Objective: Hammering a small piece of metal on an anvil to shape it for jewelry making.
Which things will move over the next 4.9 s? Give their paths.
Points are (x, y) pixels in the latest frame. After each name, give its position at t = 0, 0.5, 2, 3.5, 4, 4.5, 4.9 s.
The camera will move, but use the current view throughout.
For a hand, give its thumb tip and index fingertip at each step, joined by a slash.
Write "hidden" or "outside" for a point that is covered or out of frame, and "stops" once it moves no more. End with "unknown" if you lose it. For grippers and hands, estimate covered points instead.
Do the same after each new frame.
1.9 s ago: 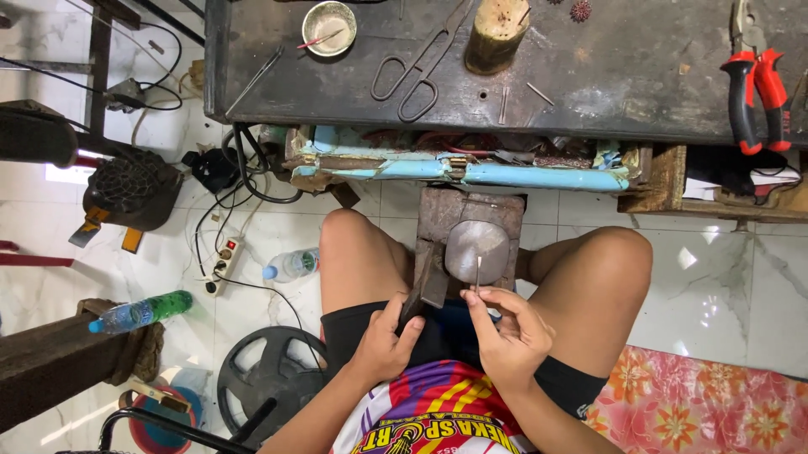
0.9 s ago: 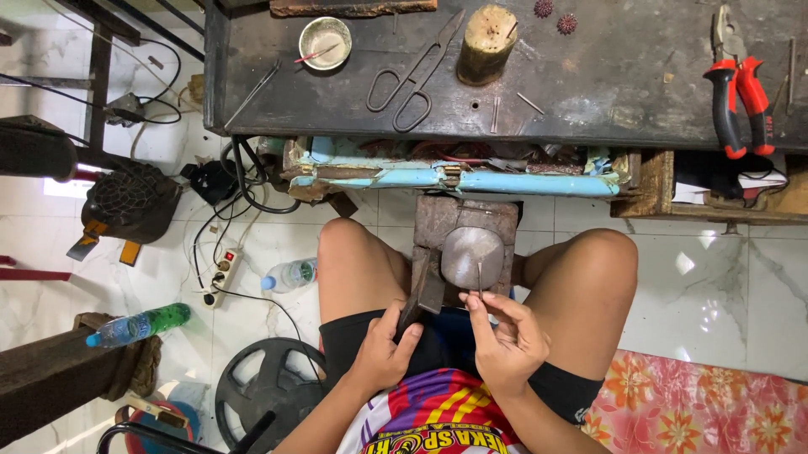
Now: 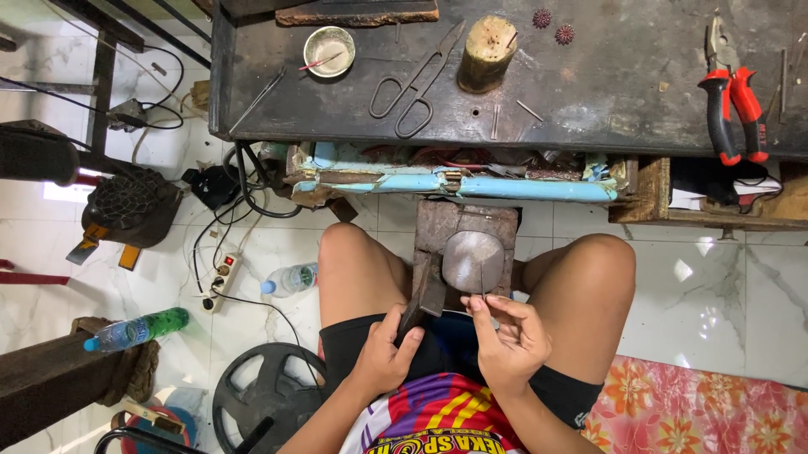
short thin metal rod: (482, 282) (482, 284) (503, 105) (507, 134) stops
short thin metal rod: (529, 111) (529, 111) (529, 111) (529, 111) (539, 119) (524, 187) (511, 248)
left hand: (419, 328)/(411, 334) (421, 330)/(409, 338) (422, 316)/(415, 331) (422, 319)/(421, 324) (427, 329)/(428, 332) (427, 331)/(426, 342) (430, 332)/(428, 341)
right hand: (475, 304)/(486, 304) (478, 306)/(483, 304) (501, 138)/(506, 121) (513, 137)/(549, 96) (545, 130)/(550, 114) (570, 239)/(556, 228) (519, 344)/(502, 347)

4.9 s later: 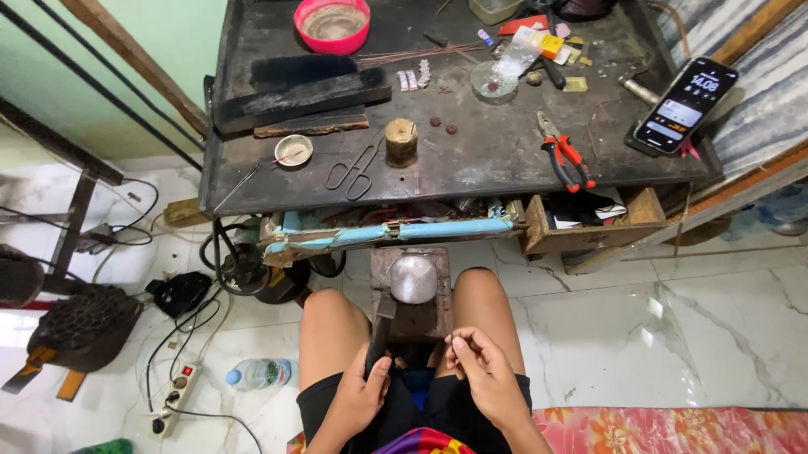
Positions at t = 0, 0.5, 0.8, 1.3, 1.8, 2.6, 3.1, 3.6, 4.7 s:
dark steel hammer: (379, 335) (377, 340) (377, 339) (376, 339) (358, 341) (388, 334) (397, 338) (393, 342) (390, 333)
short thin metal rod: (429, 252) (423, 311) (418, 312) (410, 312) (403, 313) hidden hidden hidden hidden
left hand: (386, 355)/(387, 368) (383, 355)/(386, 368) (384, 357)/(385, 366) (381, 355)/(384, 355) (369, 371)/(370, 344) (394, 365)/(395, 355) (399, 369)/(398, 361) (394, 378)/(393, 375) (394, 364)/(391, 373)
right hand: (456, 339)/(445, 347) (429, 323)/(420, 290) (421, 328)/(416, 318) (421, 328)/(415, 313) (402, 322)/(399, 314) (408, 324)/(405, 315) (410, 320)/(404, 326) (414, 334)/(403, 330) (409, 322)/(405, 319)

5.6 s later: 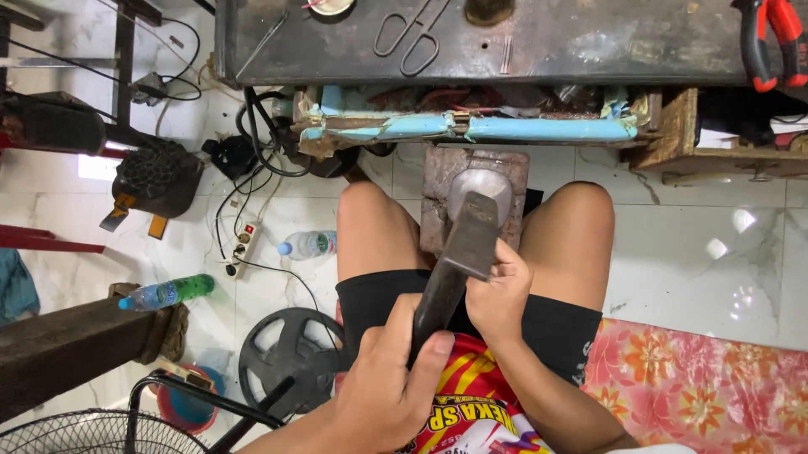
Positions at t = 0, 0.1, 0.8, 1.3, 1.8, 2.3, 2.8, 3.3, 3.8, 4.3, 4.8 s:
dark steel hammer: (443, 285) (441, 268) (442, 269) (443, 283) (441, 270) (443, 269) (442, 263) (443, 274) (446, 274) (442, 262) (444, 275)
left hand: (441, 331)/(440, 322) (439, 308)/(433, 315) (439, 311)/(436, 311) (439, 328)/(440, 323) (437, 314)/(432, 316) (440, 317)/(433, 323) (438, 306)/(441, 310) (440, 314)/(442, 312) (438, 319)/(437, 311) (438, 301)/(432, 316) (436, 320)/(433, 325)
right hand: (466, 252)/(458, 239) (464, 245)/(458, 246) (465, 244)/(459, 251) (467, 251)/(460, 257) (468, 245)/(459, 252) (467, 245)/(461, 259) (467, 247)/(456, 249) (465, 246)/(455, 253) (475, 253)/(489, 279) (467, 241)/(462, 260) (470, 244)/(460, 257)

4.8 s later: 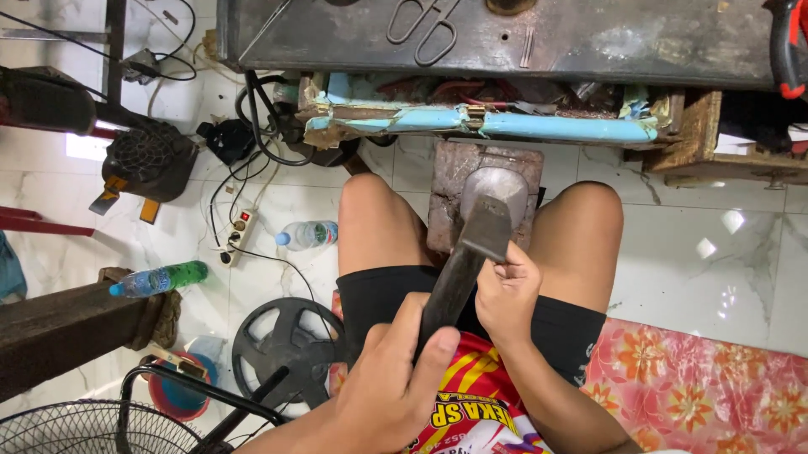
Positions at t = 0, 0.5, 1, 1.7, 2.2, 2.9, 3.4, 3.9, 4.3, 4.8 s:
dark steel hammer: (456, 280) (455, 277) (454, 274) (413, 255) (416, 262) (419, 282) (422, 281) (423, 279) (416, 276) (424, 268)
short thin metal rod: hidden hidden hidden (477, 236) (479, 231) (446, 260) (446, 258) (446, 255) (446, 253) (491, 228)
left hand: (448, 327)/(442, 331) (448, 323)/(443, 323) (449, 314)/(441, 318) (411, 287)/(408, 295) (418, 289)/(417, 287) (418, 319)/(419, 311) (419, 318)/(424, 308) (422, 310)/(415, 322) (413, 310)/(408, 322) (425, 295)/(420, 298)
right hand: (479, 246)/(469, 259) (478, 246)/(466, 244) (477, 247)/(473, 264) (476, 245)/(467, 240) (481, 245)/(473, 245) (450, 266)/(443, 264) (453, 262)/(444, 264) (450, 261)/(443, 262) (450, 267)/(445, 267) (495, 245)/(494, 246)

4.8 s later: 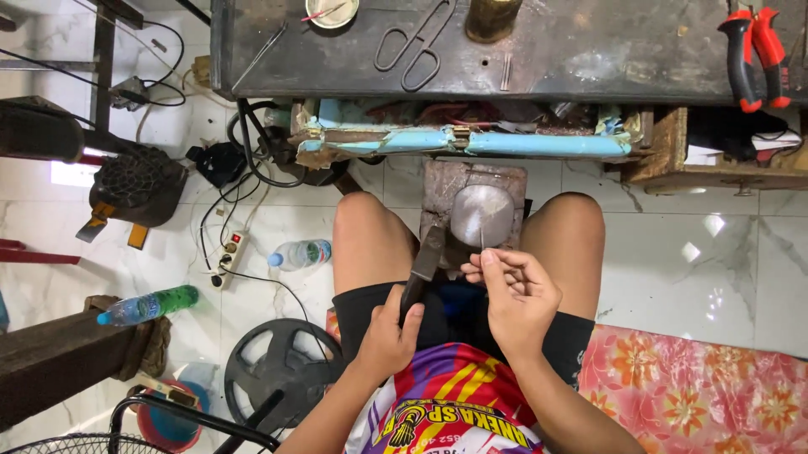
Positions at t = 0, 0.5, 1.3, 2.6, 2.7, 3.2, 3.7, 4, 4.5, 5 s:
dark steel hammer: (418, 280) (417, 276) (418, 281) (419, 278) (418, 277) (416, 277) (406, 284) (438, 290) (448, 279) (444, 279)
short thin metal rod: (482, 240) (481, 241) (478, 241) (474, 239) (472, 241) (500, 268) hidden hidden hidden hidden
left hand: (420, 307)/(415, 310) (421, 306)/(420, 302) (420, 307)/(417, 308) (420, 308)/(418, 305) (419, 307)/(418, 305) (419, 308)/(417, 313) (409, 313)/(406, 334) (431, 340)/(439, 323) (441, 321)/(442, 318) (437, 314)/(436, 322)
right hand: (487, 256)/(485, 257) (482, 262)/(486, 256) (483, 259)/(491, 256) (477, 253)/(485, 241) (479, 253)/(485, 243) (513, 272)/(507, 255) (479, 272)/(475, 247) (466, 263)/(451, 264) (466, 269)/(460, 265) (468, 266)/(463, 266)

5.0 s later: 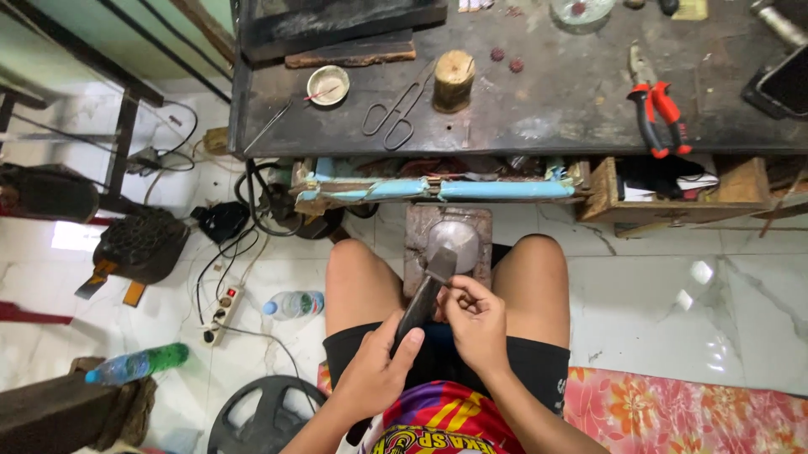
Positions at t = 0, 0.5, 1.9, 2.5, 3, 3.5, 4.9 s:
dark steel hammer: (424, 300) (418, 303) (420, 300) (426, 305) (425, 296) (419, 310) (419, 316)
left hand: (419, 330)/(419, 342) (420, 319)/(407, 330) (414, 338)/(421, 303) (423, 349)/(423, 312) (417, 334)/(425, 319) (416, 351)/(418, 354) (414, 355)/(411, 364)

